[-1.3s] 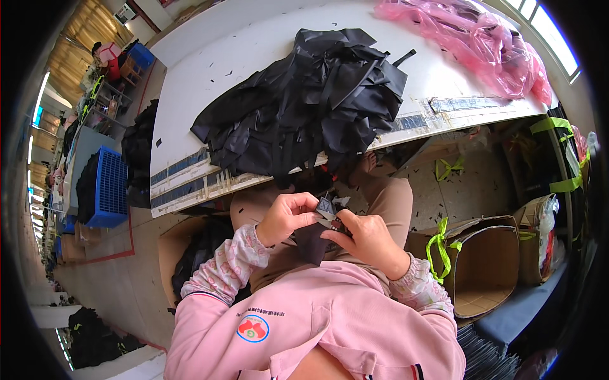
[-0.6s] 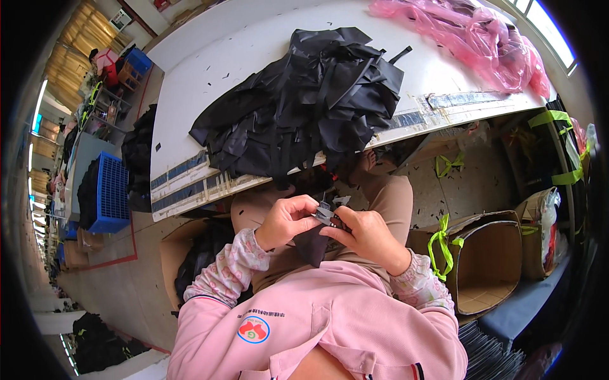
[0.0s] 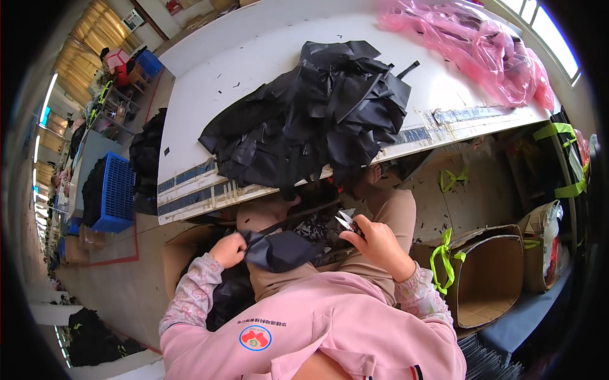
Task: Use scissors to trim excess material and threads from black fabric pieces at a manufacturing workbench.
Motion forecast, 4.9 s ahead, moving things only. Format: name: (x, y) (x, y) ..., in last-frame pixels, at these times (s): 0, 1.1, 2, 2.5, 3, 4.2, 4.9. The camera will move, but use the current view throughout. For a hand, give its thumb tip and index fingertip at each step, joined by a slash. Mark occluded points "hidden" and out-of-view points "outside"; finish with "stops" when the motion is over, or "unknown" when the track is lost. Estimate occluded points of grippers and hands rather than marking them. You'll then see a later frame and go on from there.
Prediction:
small thread scissors: (349, 224) (400, 209) (343, 113) (321, 172) (322, 159) (407, 199) (359, 189)
black fabric piece: hidden (343, 179) (178, 210) (139, 253) (177, 248) (335, 215) (319, 198)
left hand: (245, 257)/(246, 254) (333, 229)/(336, 224) (92, 265)/(82, 245) (95, 236)/(94, 238) (128, 195)/(135, 206) (356, 213)/(377, 194) (311, 178)/(315, 186)
right hand: (344, 237)/(359, 230) (384, 203)/(385, 203) (342, 117)/(341, 109) (325, 170)/(312, 161) (302, 168)/(286, 147) (376, 190)/(378, 180) (340, 191)/(345, 188)

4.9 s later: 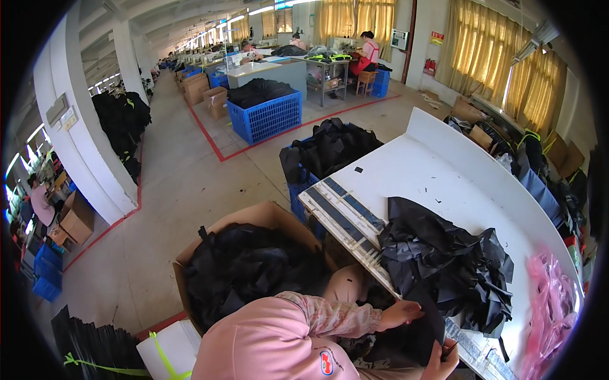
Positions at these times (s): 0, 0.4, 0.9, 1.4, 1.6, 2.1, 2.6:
small thread scissors: (448, 351) (452, 351) (448, 355) (440, 371) (450, 374) (440, 372) (425, 356)
black fabric piece: (419, 330) (407, 338) (398, 347) (402, 352) (415, 352) (428, 338) (406, 344)
left hand: (424, 314)/(416, 318) (409, 338)/(416, 326) (394, 340)/(396, 347) (409, 326)/(414, 330) (405, 337)/(416, 333) (412, 334)/(431, 310) (408, 335)/(423, 331)
right hand: (442, 342)/(443, 342) (443, 343)/(442, 340) (440, 345)/(435, 352) (437, 362)/(429, 368) (447, 364)/(438, 370) (441, 356)/(454, 352) (419, 345)/(427, 345)

